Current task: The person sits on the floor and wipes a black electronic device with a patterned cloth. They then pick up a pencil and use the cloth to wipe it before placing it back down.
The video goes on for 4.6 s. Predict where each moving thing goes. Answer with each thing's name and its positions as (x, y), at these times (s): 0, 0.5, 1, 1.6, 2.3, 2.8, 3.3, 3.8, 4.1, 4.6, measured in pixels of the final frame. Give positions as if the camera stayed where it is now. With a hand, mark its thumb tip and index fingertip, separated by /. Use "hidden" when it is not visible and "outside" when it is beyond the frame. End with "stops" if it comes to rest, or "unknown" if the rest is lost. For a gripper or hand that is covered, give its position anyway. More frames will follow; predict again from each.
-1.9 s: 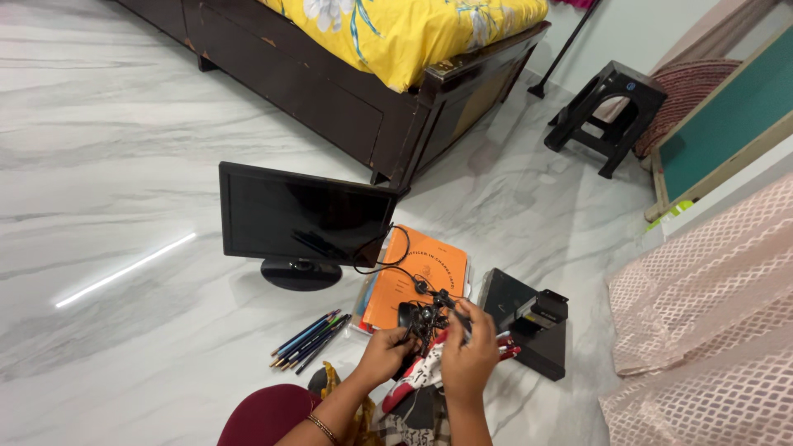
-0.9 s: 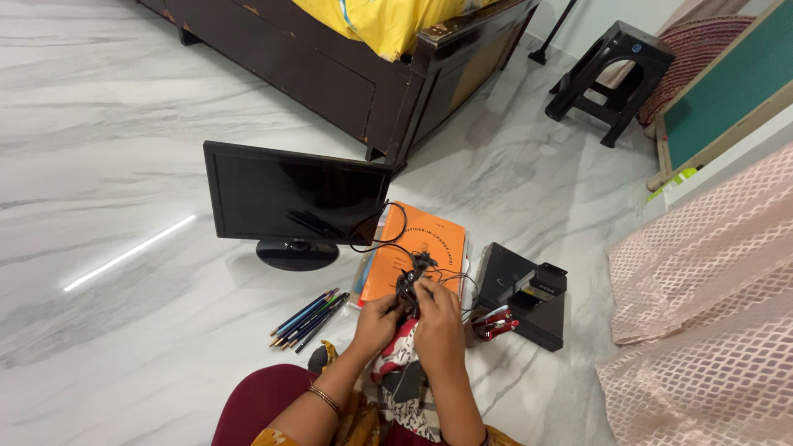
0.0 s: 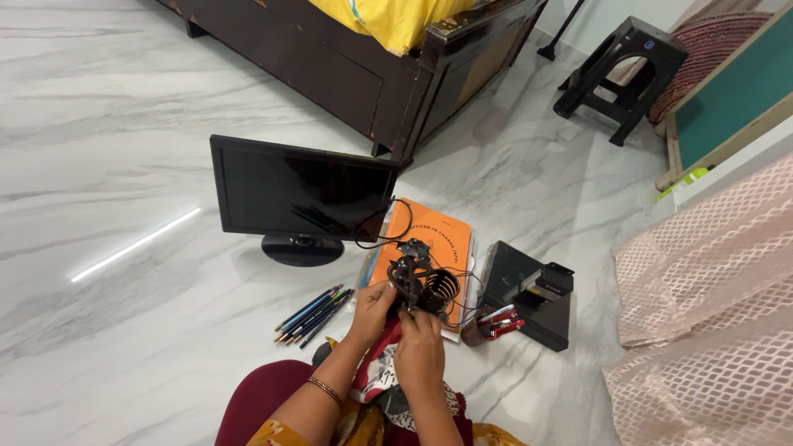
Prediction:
red, white and black patterned cloth: (383, 369) (377, 377) (385, 375) (414, 367) (408, 360) (420, 358) (402, 353) (418, 349) (418, 357) (404, 353)
left hand: (392, 286)/(404, 296) (393, 289)/(406, 298) (391, 289)/(406, 297) (409, 298)/(402, 296) (408, 298)/(405, 295) (410, 303)/(410, 296) (407, 295)/(397, 300) stops
right hand: (407, 331)/(403, 311) (393, 327)/(391, 306) (413, 343)/(405, 315) (461, 330)/(450, 309) (434, 308)/(427, 295) (454, 313)/(453, 307) (422, 319)/(451, 303) (457, 312)/(459, 300) (457, 306)/(472, 296) (431, 312)/(436, 303)

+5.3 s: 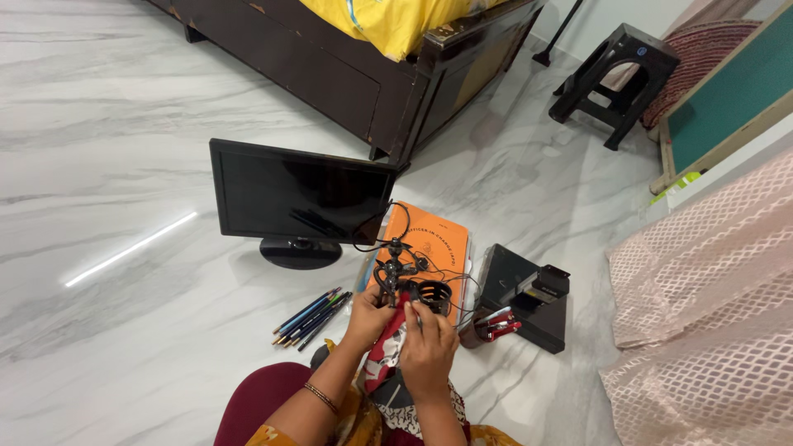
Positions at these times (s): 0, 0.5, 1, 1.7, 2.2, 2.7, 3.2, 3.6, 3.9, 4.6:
black ornamental device with round base and coiled cup: (406, 287) (408, 290) (408, 292) (404, 289) (406, 290) (401, 290) (401, 290) (400, 300) (399, 297) (403, 303)
red, white and black patterned cloth: (388, 358) (406, 361) (396, 370) (388, 366) (402, 363) (396, 374) (398, 368) (412, 377) (402, 374) (411, 388)
right hand: (412, 325)/(409, 306) (445, 322)/(450, 304) (428, 333)/(424, 323) (420, 332)/(414, 316) (445, 314)/(451, 305) (439, 333)/(429, 321) (424, 322)/(428, 309) (442, 305)/(433, 298) (439, 313)/(438, 302) (442, 316)/(430, 308)

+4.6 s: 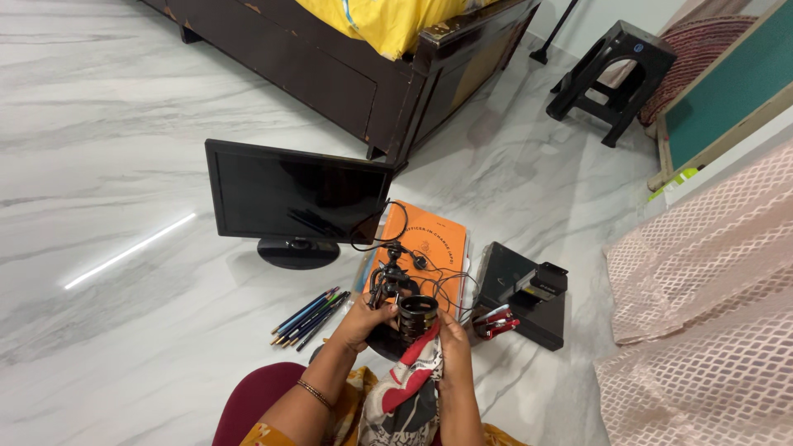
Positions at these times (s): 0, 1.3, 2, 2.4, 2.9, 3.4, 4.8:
black ornamental device with round base and coiled cup: (400, 302) (407, 289) (413, 283) (414, 283) (419, 290) (421, 292) (407, 278)
red, white and black patterned cloth: (409, 387) (398, 369) (390, 378) stops
left hand: (399, 308)/(406, 295) (388, 286)/(397, 296) (390, 291)/(407, 290) (390, 293)/(403, 284) (399, 299)/(413, 291) (402, 301)/(418, 295) (393, 292)/(396, 282)
right hand: (440, 315)/(428, 307) (438, 323)/(432, 313) (411, 314)/(413, 294) (398, 319)/(407, 293) (413, 331)/(411, 308) (415, 327)/(415, 305) (408, 323)/(410, 309)

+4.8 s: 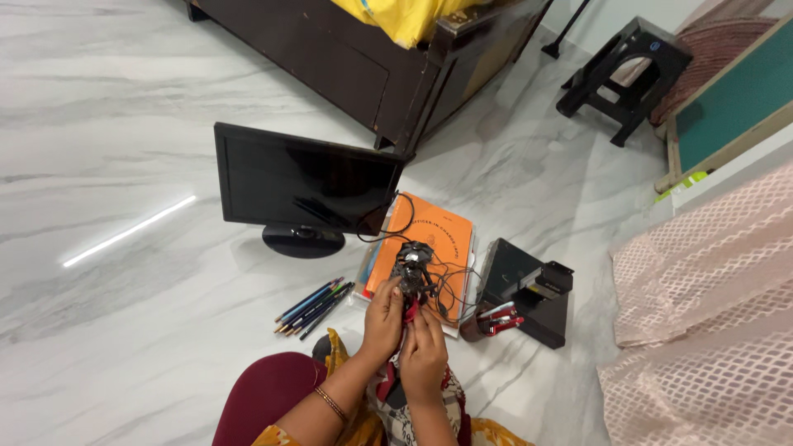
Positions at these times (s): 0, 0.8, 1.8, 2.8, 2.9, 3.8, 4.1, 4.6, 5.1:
black ornamental device with round base and coiled cup: (413, 275) (405, 276) (406, 276) (424, 286) (425, 286) (423, 298) (422, 296) (424, 303) (433, 295)
red, white and black patterned cloth: (396, 379) (400, 385) (405, 368) (413, 370) (410, 373) (411, 423) (422, 420) (421, 421) (383, 399)
left hand: (398, 289)/(401, 279) (400, 304)/(401, 275) (392, 309)/(405, 280) (413, 307)/(414, 297) (414, 309)/(416, 298) (413, 312)/(418, 304) (412, 310)/(419, 301) (412, 314)/(418, 310) (424, 301)/(431, 294)
right hand: (413, 321)/(416, 307) (411, 319)/(407, 298) (428, 320)/(425, 300) (449, 309)/(452, 303) (452, 309)/(456, 301) (411, 355)/(401, 364) (353, 410)/(354, 397) (334, 398)/(339, 389) (267, 362)/(265, 347)

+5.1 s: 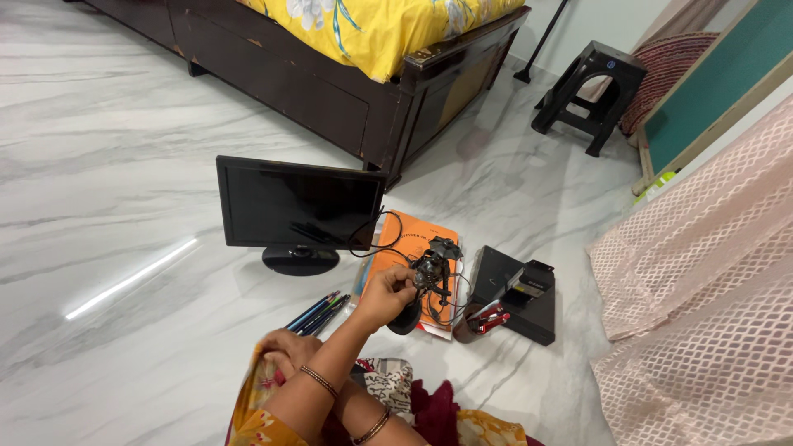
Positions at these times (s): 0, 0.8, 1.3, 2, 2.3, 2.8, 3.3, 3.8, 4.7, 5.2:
black ornamental device with round base and coiled cup: (421, 285) (404, 299) (397, 299) (394, 309) (395, 308) (397, 304) (394, 305) (397, 305) (406, 316) (422, 314)
red, white and black patterned cloth: (383, 383) (424, 351) (412, 348) (413, 349) (413, 349) (422, 343) (415, 348) (423, 360) (419, 382) (428, 391)
left hand: (414, 292)/(420, 284) (402, 301)/(404, 300) (399, 309)/(398, 311) (397, 319)/(396, 321) (399, 318)/(400, 319) (399, 316)/(400, 318) (398, 317)/(399, 319) (396, 314)/(394, 315) (394, 321)/(403, 315) (399, 318)/(408, 299)
right hand: (274, 355)/(271, 342) (460, 315)/(486, 301) (423, 283)/(422, 274) (414, 280)/(410, 265) (418, 280)/(418, 269) (437, 273)/(438, 258) (413, 274)/(423, 268) (438, 287)/(439, 289) (411, 333)/(426, 311) (427, 331)/(447, 317)

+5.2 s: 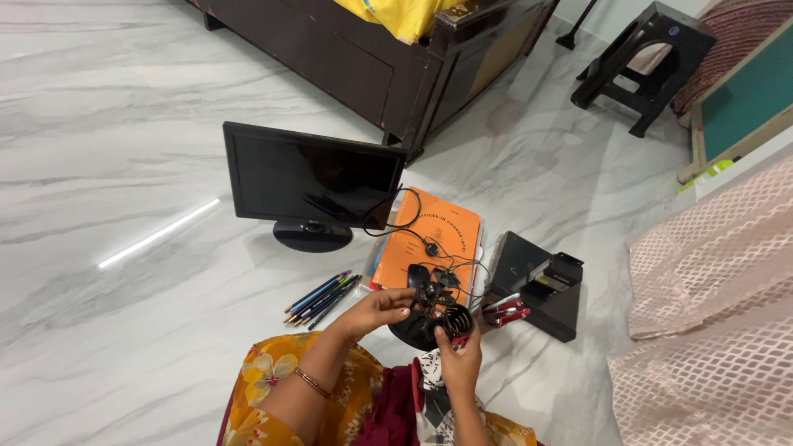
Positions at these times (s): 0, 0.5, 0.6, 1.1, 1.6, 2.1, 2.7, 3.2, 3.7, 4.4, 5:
black ornamental device with round base and coiled cup: (432, 313) (434, 319) (432, 320) (418, 321) stops
red, white and black patterned cloth: (434, 390) (429, 398) (427, 397) (422, 389) (421, 387) (421, 390) (423, 398) (428, 397) (425, 387) (417, 382) (418, 386)
dark pencil: hidden hidden hidden hidden hidden hidden hidden hidden hidden (328, 299) (347, 280)
left hand: (407, 314)/(420, 292) (417, 324)/(419, 306) (414, 321)/(419, 305) (400, 322)/(399, 305) (402, 325)/(397, 299) (400, 323)/(394, 298) (398, 322)/(389, 294) (391, 308)/(392, 299) (334, 292)/(332, 290) (331, 297)/(334, 298) (340, 289)/(343, 287)
right hand: (438, 328)/(460, 314) (432, 335)/(455, 321) (429, 333)/(454, 322) (421, 332)/(443, 318) (419, 333)/(435, 318) (417, 336)/(437, 321) (418, 338)/(442, 320) (416, 345)/(418, 339) (358, 332)/(359, 327) (346, 332)/(347, 325) (360, 336)/(360, 321)

